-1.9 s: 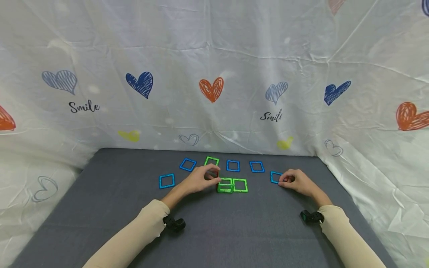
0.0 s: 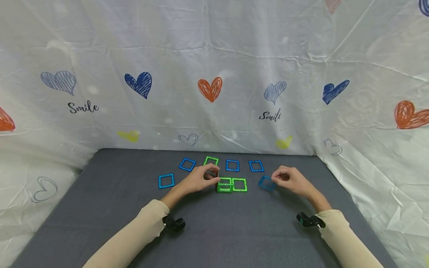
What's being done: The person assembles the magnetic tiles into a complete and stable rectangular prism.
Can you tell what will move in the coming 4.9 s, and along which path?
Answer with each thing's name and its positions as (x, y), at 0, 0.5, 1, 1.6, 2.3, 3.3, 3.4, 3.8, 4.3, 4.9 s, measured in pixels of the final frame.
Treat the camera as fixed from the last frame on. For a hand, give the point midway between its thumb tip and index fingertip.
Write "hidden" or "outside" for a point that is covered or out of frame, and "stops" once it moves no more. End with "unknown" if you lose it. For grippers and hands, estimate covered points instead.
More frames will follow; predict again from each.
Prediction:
blue square magnetic tile: (267, 183) (264, 185) (262, 184) (260, 184) (255, 188) (245, 190) (244, 190) (241, 188) stops
right hand: (272, 180) (268, 180) (267, 180) (266, 182) (259, 184) (247, 187) (247, 187) stops

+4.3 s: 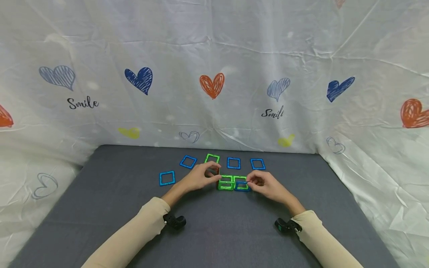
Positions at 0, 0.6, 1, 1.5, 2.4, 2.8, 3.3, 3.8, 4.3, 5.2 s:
blue square magnetic tile: (242, 187) (242, 186) (242, 186) (242, 187) (242, 187) (242, 187) (242, 187) (241, 189) (236, 193) (221, 196)
green magnetic tile assembly: (233, 182) (233, 182) (233, 182) (233, 182) (233, 182) (233, 182) (233, 182) (232, 183) (230, 184) (227, 190)
left hand: (220, 172) (220, 172) (219, 172) (219, 172) (216, 176) (216, 181) (217, 179) (217, 181) (215, 178) (215, 174)
right hand: (246, 184) (245, 184) (245, 184) (245, 185) (252, 180) (249, 179) (247, 181) (247, 184) (247, 191) (240, 210)

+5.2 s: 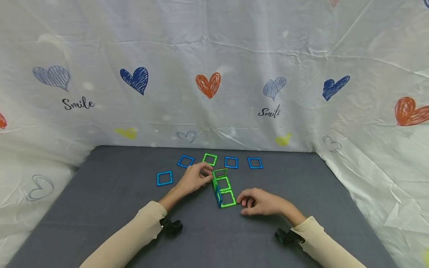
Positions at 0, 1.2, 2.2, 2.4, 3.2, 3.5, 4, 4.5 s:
blue square magnetic tile: (219, 196) (211, 193) (211, 192) (211, 192) (213, 184) (216, 182) (220, 180) (222, 179)
left hand: (212, 174) (202, 187) (207, 196) (207, 196) (207, 187) (210, 182) (212, 179) (214, 178)
right hand: (237, 209) (233, 202) (229, 180) (229, 181) (238, 190) (241, 194) (243, 199) (243, 200)

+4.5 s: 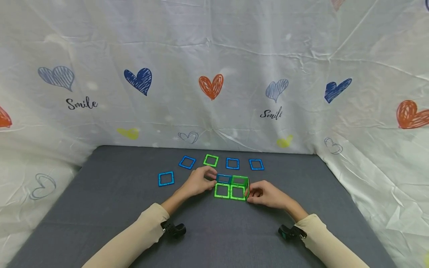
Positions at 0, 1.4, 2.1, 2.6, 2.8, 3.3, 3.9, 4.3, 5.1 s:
left hand: (216, 179) (206, 182) (186, 184) (171, 182) (166, 182) (164, 182) stops

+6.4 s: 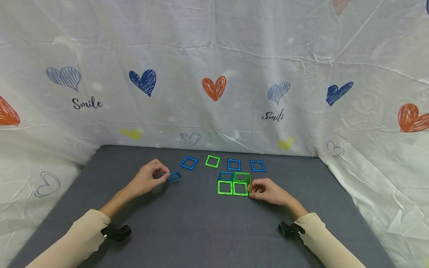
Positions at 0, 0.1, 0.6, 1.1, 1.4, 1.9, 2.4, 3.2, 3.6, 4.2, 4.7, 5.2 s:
blue square magnetic tile: (173, 176) (174, 177) (177, 180) (179, 185) (184, 185) (194, 187) (203, 189) (218, 191) (224, 192) (234, 192) (237, 193) (240, 193)
left hand: (167, 176) (168, 177) (171, 177) (177, 180) (182, 180) (192, 182) (200, 184) (216, 187) (223, 187) (232, 188) (236, 189) (239, 188)

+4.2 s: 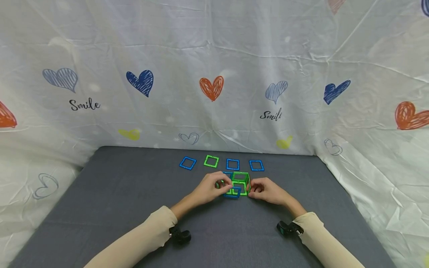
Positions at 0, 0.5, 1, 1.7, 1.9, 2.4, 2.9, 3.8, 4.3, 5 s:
blue square magnetic tile: (233, 192) (236, 193) (239, 193) stops
left hand: (231, 188) (234, 188) (238, 188) (240, 188) (240, 188) (239, 190) (239, 189) (240, 189) (233, 189) (192, 188)

